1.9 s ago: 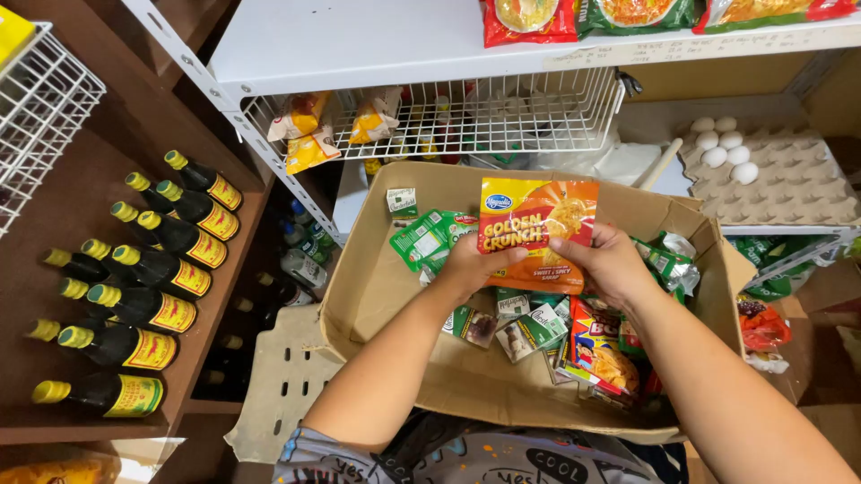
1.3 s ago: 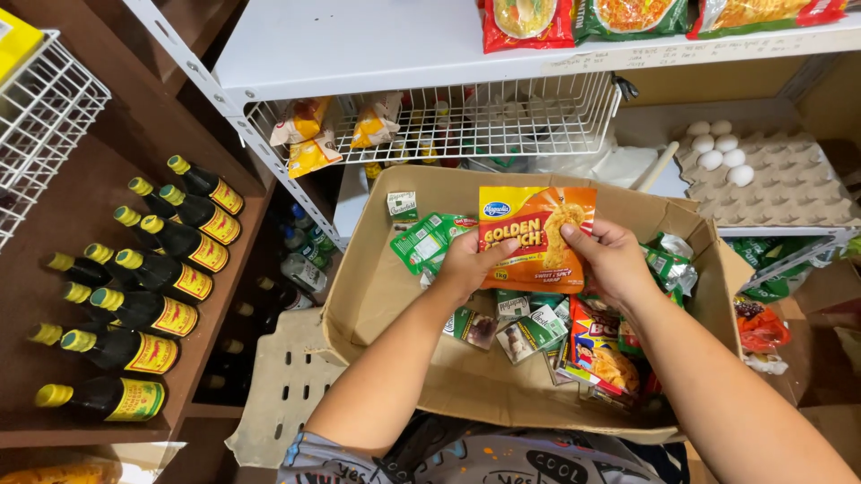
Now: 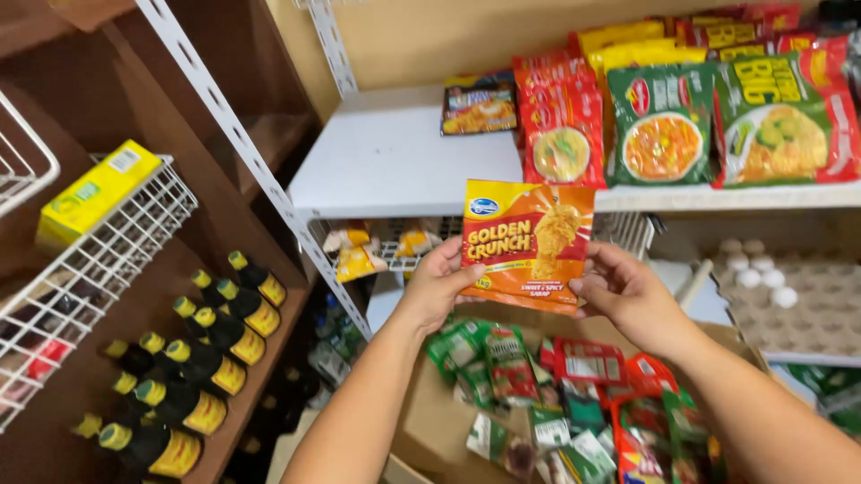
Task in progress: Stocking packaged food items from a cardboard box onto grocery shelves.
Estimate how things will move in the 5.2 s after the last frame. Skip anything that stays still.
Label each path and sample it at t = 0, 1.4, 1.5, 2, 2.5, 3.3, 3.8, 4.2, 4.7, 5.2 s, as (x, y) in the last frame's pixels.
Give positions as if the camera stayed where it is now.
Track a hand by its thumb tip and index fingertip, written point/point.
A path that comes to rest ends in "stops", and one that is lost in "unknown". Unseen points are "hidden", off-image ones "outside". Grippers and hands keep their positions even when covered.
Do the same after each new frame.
orange Golden Crunch packet: (526, 246) (477, 125) (478, 124) (479, 128) (480, 130) (481, 130) (479, 127) (478, 125) (478, 125) hidden
left hand: (481, 267)/(484, 240) (455, 125)/(437, 128) (455, 121)/(435, 129) (460, 143)/(454, 120) (461, 141)/(456, 121) (458, 141)/(454, 119) (451, 130)/(438, 90) (444, 162)/(455, 113) (554, 282)/(575, 252) (542, 373)/(555, 352)
right hand: (578, 283)/(567, 256) (445, 170)/(467, 135) (446, 169)/(465, 142) (447, 171)/(466, 142) (446, 172)/(464, 140) (447, 174)/(465, 147) (449, 161)/(454, 128) (471, 199)/(457, 165) (573, 298)/(563, 278) (620, 384)/(610, 358)

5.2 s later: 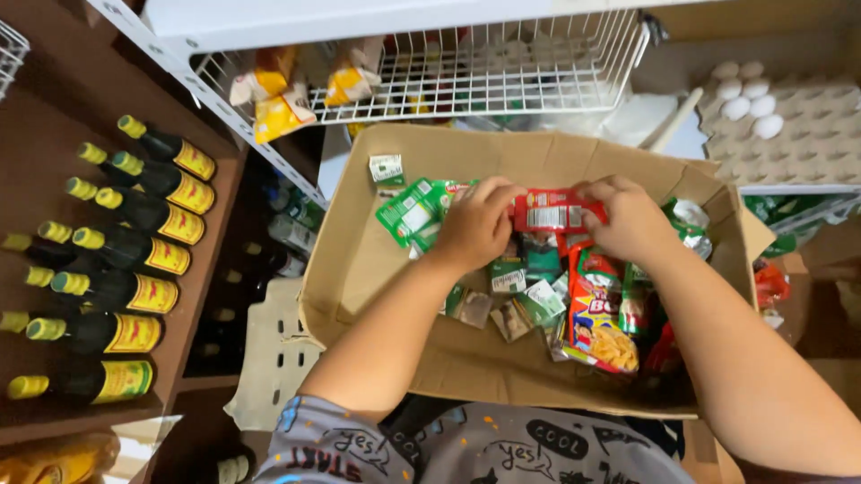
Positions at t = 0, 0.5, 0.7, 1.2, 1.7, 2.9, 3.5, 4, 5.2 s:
red Tasty Boy breading packet: (600, 312) (606, 311) (605, 309) (562, 214) (567, 232) (544, 195) (555, 212) (559, 223) (560, 219)
left hand: (505, 215)/(521, 191) (570, 344)/(605, 319) (576, 332)/(586, 327) (535, 217)/(538, 210) (549, 236)/(552, 218) (520, 203)/(529, 184) (529, 206)/(538, 200) (538, 213)/(546, 206) (558, 246)/(561, 227)
right hand: (588, 219)/(581, 194) (600, 276)/(593, 231) (607, 261)/(606, 247) (610, 226)/(592, 194) (584, 221)/(568, 205) (595, 181)/(585, 166) (580, 205)/(569, 187) (575, 209)/(568, 200) (580, 196)/(573, 192)

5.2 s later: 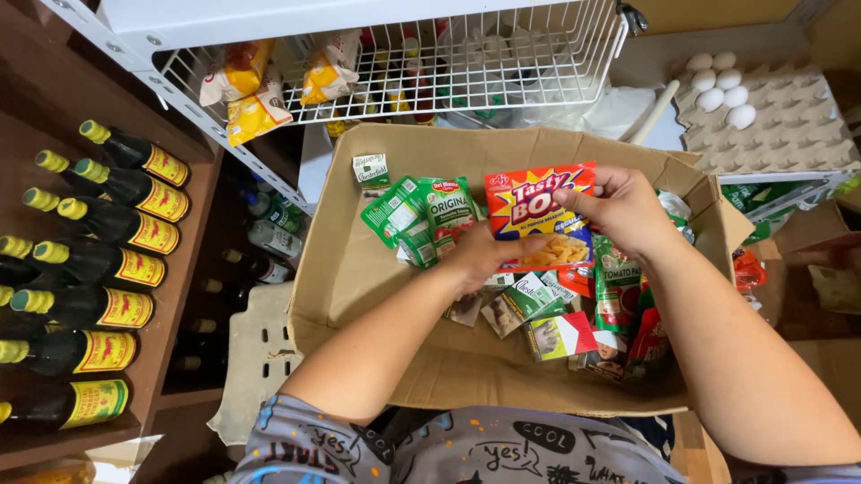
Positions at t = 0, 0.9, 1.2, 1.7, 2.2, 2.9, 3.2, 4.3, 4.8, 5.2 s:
red Tasty Boy breading packet: (541, 216) (535, 191) (536, 181) (536, 178) (542, 188) (533, 192) (507, 129) outside outside outside
left hand: (540, 244)/(543, 225) (522, 238)/(527, 222) (514, 224)/(514, 212) (517, 215)/(515, 201) (520, 213)/(520, 198) (511, 206)/(512, 189) (479, 155)/(483, 128) outside outside outside
right hand: (560, 193)/(553, 189) (565, 206)/(554, 179) (562, 213)/(552, 181) (565, 202)/(557, 175) (571, 181)/(560, 172) (575, 179)/(561, 167) (546, 171)/(531, 146) outside outside outside

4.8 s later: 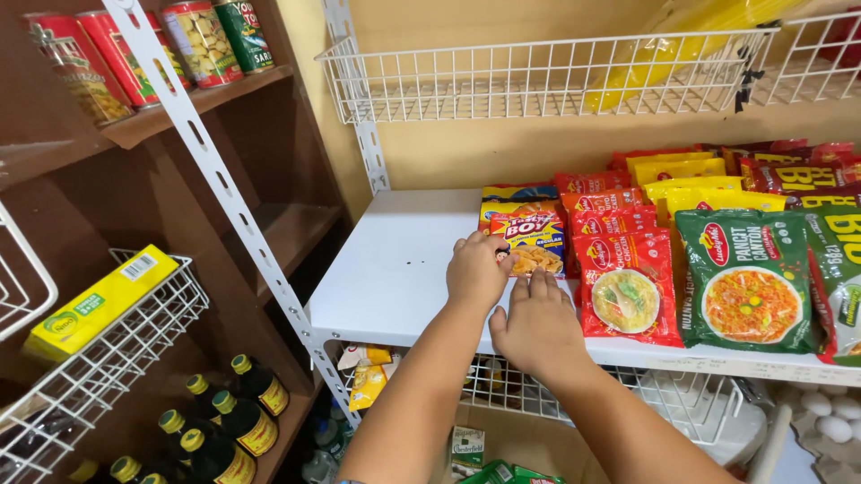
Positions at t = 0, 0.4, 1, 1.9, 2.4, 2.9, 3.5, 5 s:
left hand: (515, 261)/(504, 248) (514, 260)/(507, 249) (525, 261)/(527, 241) (618, 374)/(646, 358) outside outside outside outside
right hand: (500, 312)/(527, 277) (500, 311)/(526, 277) (499, 309)/(526, 275) (626, 445)/(614, 426) outside outside outside outside

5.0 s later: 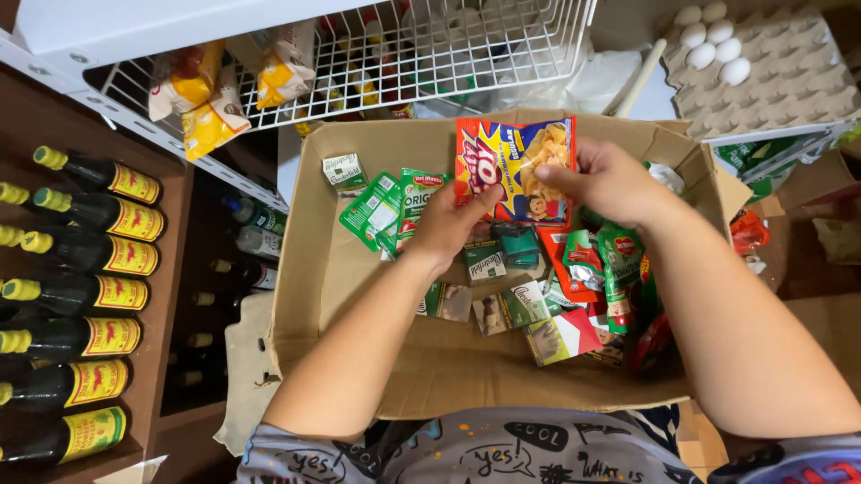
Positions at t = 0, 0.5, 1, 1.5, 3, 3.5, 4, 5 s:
red Tasty Boy breading packet: (515, 169) (492, 184) (477, 162) (498, 198) (503, 214) (498, 201) (497, 177) (469, 173)
left hand: (495, 190)/(495, 188) (483, 180)/(498, 175) (461, 165)/(466, 152) (472, 172)/(481, 163) (491, 188)/(494, 179) (493, 194)/(492, 180) (496, 206)/(493, 190) (465, 171)/(476, 166)
right hand: (542, 175)/(527, 168) (541, 156)/(535, 164) (539, 182)/(525, 168) (519, 185)/(505, 175) (516, 188)/(519, 170) (522, 191)/(516, 177) (528, 184)/(519, 162) (523, 180)/(512, 160)

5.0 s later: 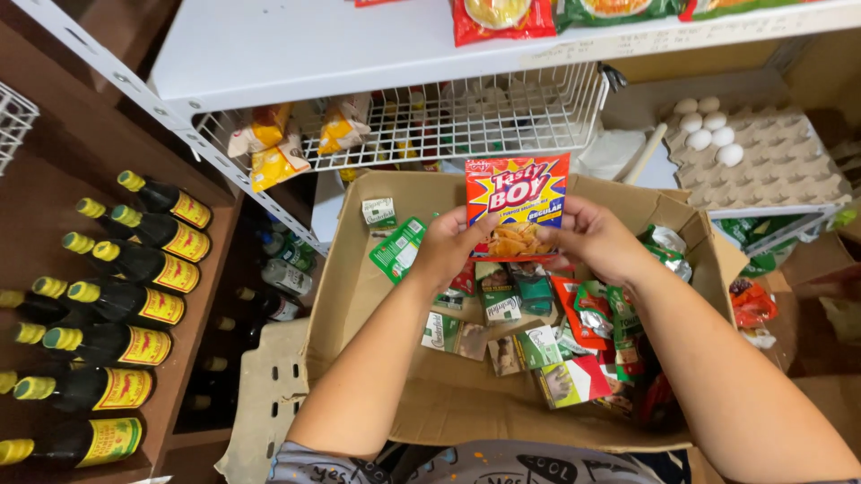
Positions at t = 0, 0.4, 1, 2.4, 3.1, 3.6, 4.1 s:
red Tasty Boy breading packet: (517, 207) (492, 140) outside outside outside outside outside
left hand: (493, 217)/(502, 214) (468, 167)/(469, 143) outside outside outside outside (366, 23)/outside
right hand: (544, 229)/(535, 211) (538, 187)/(529, 160) (422, 85)/(407, 46) (380, 55)/(376, 20) (376, 53)/(369, 20) (379, 55)/(372, 21) (415, 138)/(389, 106)

